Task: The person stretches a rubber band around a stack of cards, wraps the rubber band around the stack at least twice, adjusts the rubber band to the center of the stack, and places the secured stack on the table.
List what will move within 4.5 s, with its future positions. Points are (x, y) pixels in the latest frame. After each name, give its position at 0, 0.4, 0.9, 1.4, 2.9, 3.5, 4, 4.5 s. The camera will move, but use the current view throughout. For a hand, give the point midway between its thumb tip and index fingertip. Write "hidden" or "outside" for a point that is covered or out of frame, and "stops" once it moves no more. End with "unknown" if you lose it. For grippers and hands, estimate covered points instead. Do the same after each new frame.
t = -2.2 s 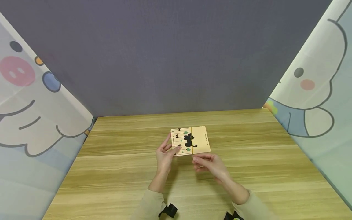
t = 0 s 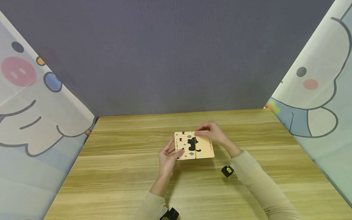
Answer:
stack of cream cards with a black cat design: (194, 145) (197, 145) (197, 144) (198, 145) (193, 142) (190, 141) (189, 137) (188, 135)
yellow rubber band: (195, 145) (197, 146) (197, 145) (198, 146) (192, 142) (190, 141) (189, 137) (188, 135)
left hand: (178, 145) (181, 146) (181, 145) (182, 145) (176, 144) (174, 142) (174, 138) (174, 135)
right hand: (195, 135) (195, 136) (197, 134) (195, 135) (213, 135) (207, 138) (204, 136) (201, 135)

